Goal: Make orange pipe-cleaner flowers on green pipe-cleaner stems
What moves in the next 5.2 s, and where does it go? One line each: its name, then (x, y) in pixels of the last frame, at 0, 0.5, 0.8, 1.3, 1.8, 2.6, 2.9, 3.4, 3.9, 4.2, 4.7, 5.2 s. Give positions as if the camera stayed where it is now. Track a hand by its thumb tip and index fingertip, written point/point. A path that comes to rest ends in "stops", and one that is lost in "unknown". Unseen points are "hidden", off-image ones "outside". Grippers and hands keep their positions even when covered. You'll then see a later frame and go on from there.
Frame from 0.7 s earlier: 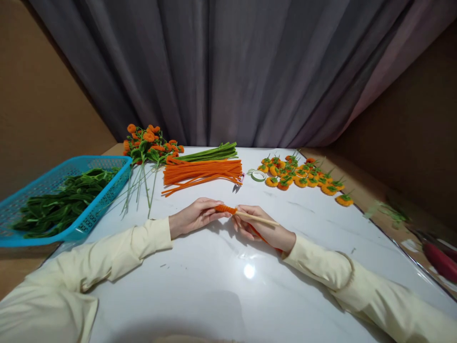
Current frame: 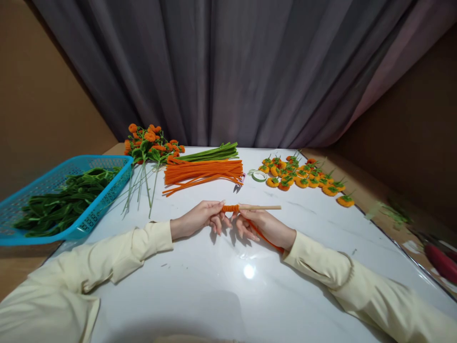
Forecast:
orange pipe cleaner: (235, 209) (233, 206) (232, 208) (236, 208) (238, 210) (233, 202) (232, 209) (229, 232) (231, 222) (233, 208) (232, 204) (232, 213)
thin wooden stick: (248, 208) (245, 204) (244, 211) (248, 209) (247, 211) (239, 202) (237, 208) (232, 234) (245, 229) (241, 209) (238, 205) (229, 212)
left hand: (229, 202)/(227, 217) (228, 202)/(225, 218) (223, 202)/(221, 211) (225, 205)/(222, 212) (224, 209)/(221, 214) (217, 203)/(223, 203) (209, 213)/(227, 213) (201, 229)/(211, 241) (221, 213)/(218, 216) (222, 205)/(217, 205) (220, 204)/(218, 211) (214, 209)/(221, 215)
right hand: (237, 209)/(234, 222) (236, 208)/(231, 222) (235, 210)/(230, 225) (239, 209)/(243, 219) (240, 211)/(245, 221) (234, 208)/(234, 223) (233, 215)/(235, 230) (234, 237)/(244, 254) (240, 224)/(251, 235) (237, 212)/(242, 223) (236, 209)/(235, 221) (233, 221)/(235, 236)

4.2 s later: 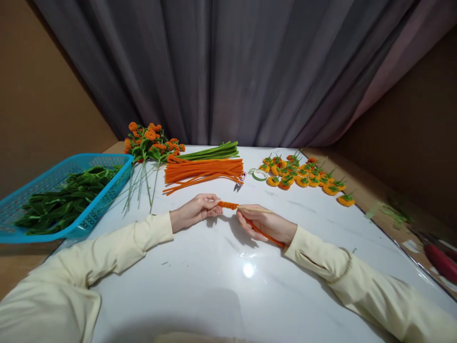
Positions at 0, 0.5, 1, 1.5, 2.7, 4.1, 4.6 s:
orange pipe cleaner: (233, 207) (233, 203) (232, 212) (233, 223) (233, 205) (227, 214) (234, 204)
thin wooden stick: (242, 208) (239, 204) (230, 211) (229, 220) (240, 207) (234, 217) (241, 205)
left hand: (223, 204)/(218, 204) (221, 203)/(219, 210) (215, 207)/(222, 214) (217, 215)/(219, 225) (222, 196)/(218, 202) (216, 203)/(213, 207) (222, 197)/(221, 201)
right hand: (238, 211)/(242, 222) (237, 208)/(235, 220) (234, 220)/(236, 235) (243, 236)/(247, 250) (234, 213)/(234, 228) (238, 217)/(246, 231) (237, 214)/(239, 226)

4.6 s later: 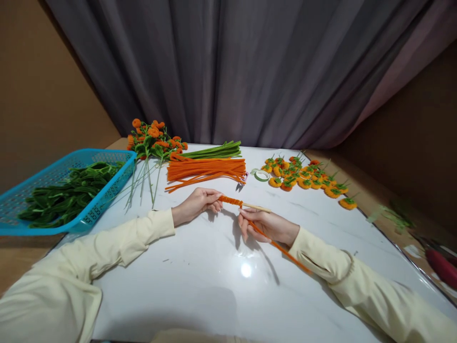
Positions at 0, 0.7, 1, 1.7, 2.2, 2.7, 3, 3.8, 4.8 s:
orange pipe cleaner: (237, 203) (242, 211) (240, 202) (237, 199) (238, 198) (237, 203) (231, 211) (230, 222) (239, 201)
thin wooden stick: (243, 205) (250, 214) (249, 201) (247, 200) (245, 199) (237, 203) (231, 211) (236, 226) (246, 202)
left hand: (224, 196)/(223, 200) (230, 203)/(228, 210) (227, 199)/(226, 204) (226, 198)/(226, 200) (227, 195)/(226, 200) (222, 198)/(228, 200) (220, 205)/(222, 210) (216, 209)/(219, 214) (226, 197)/(229, 200)
right hand: (239, 213)/(241, 225) (241, 216)/(241, 231) (240, 208)/(234, 218) (243, 203)/(232, 197) (240, 202)/(236, 212) (238, 207)/(233, 219) (240, 215)/(235, 226) (244, 225)/(253, 232) (241, 206)/(239, 218)

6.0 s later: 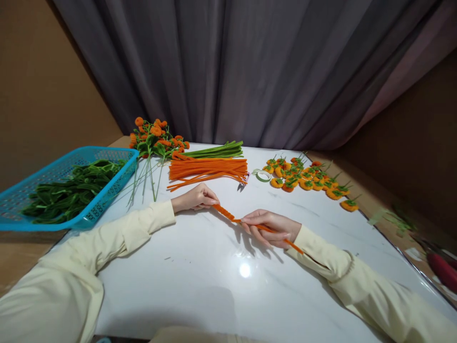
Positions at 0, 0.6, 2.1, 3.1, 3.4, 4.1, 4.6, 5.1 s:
orange pipe cleaner: (230, 216) (233, 213) (234, 210) (228, 217) (230, 211) (236, 197) (233, 202) (229, 217)
thin wooden stick: (234, 220) (240, 218) (237, 212) (234, 222) (238, 217) (242, 199) (236, 204) (234, 222)
left hand: (220, 204)/(217, 209) (220, 204)/(220, 208) (220, 202)/(222, 207) (216, 202)/(215, 209) (217, 199)/(217, 206) (225, 191)/(226, 195) (219, 194)/(213, 205) (218, 205)/(210, 210)
right hand: (246, 221)/(249, 233) (243, 214)/(251, 226) (244, 215)/(241, 229) (245, 220)/(254, 228) (243, 215)/(249, 227) (242, 205)/(245, 215) (241, 212)/(240, 220) (243, 221)/(248, 232)

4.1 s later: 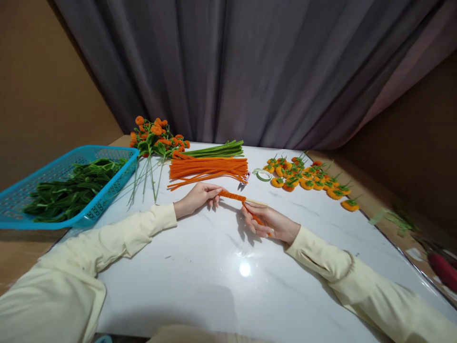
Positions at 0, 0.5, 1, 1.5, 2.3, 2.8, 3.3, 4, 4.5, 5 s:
orange pipe cleaner: (237, 197) (234, 202) (230, 217) (232, 212) (235, 194) (233, 209) (231, 217) (236, 201) (236, 195) (234, 206)
thin wooden stick: (243, 199) (237, 204) (235, 222) (241, 219) (241, 195) (236, 211) (236, 221) (244, 203) (242, 196) (238, 208)
left hand: (225, 191)/(227, 195) (220, 194)/(213, 204) (219, 205)/(211, 210) (222, 201)/(219, 208) (224, 190)/(225, 194) (220, 199)/(218, 207) (221, 206)/(212, 211) (224, 196)/(220, 201) (223, 191)/(226, 195) (216, 200)/(219, 208)
right hand: (243, 205)/(246, 215) (242, 212)/(240, 220) (244, 221)/(249, 232) (245, 219)/(254, 230) (246, 199)/(241, 208) (244, 217)/(246, 231) (245, 218)/(256, 229) (248, 206)/(255, 215) (248, 200)/(247, 207) (246, 216)/(254, 228)

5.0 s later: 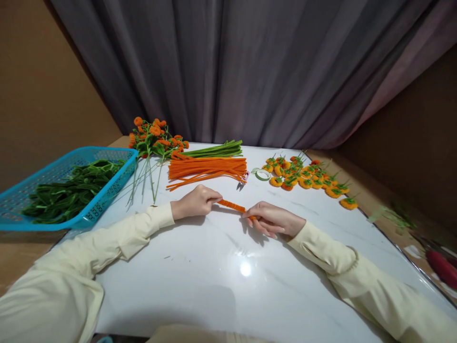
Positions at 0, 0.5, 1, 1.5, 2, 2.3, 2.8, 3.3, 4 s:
orange pipe cleaner: (233, 206) (232, 218) (235, 198) (236, 194) (237, 195) (237, 195) (238, 199) (232, 206) (230, 200)
thin wooden stick: (237, 208) (240, 222) (241, 197) (240, 193) (241, 194) (240, 194) (241, 199) (236, 209) (239, 204)
left hand: (214, 200)/(218, 208) (220, 209)/(207, 210) (218, 202)/(218, 203) (222, 199)/(219, 202) (226, 198)/(224, 202) (224, 198)/(226, 200) (224, 200)/(230, 201) (221, 195)/(218, 205) (224, 187)/(214, 195)
right hand: (244, 215)/(253, 228) (249, 220)/(265, 230) (250, 200)/(254, 209) (249, 195)/(249, 204) (248, 195)/(247, 204) (248, 194)/(245, 202) (250, 206)/(250, 211) (243, 219)/(249, 227) (244, 205)/(249, 218)

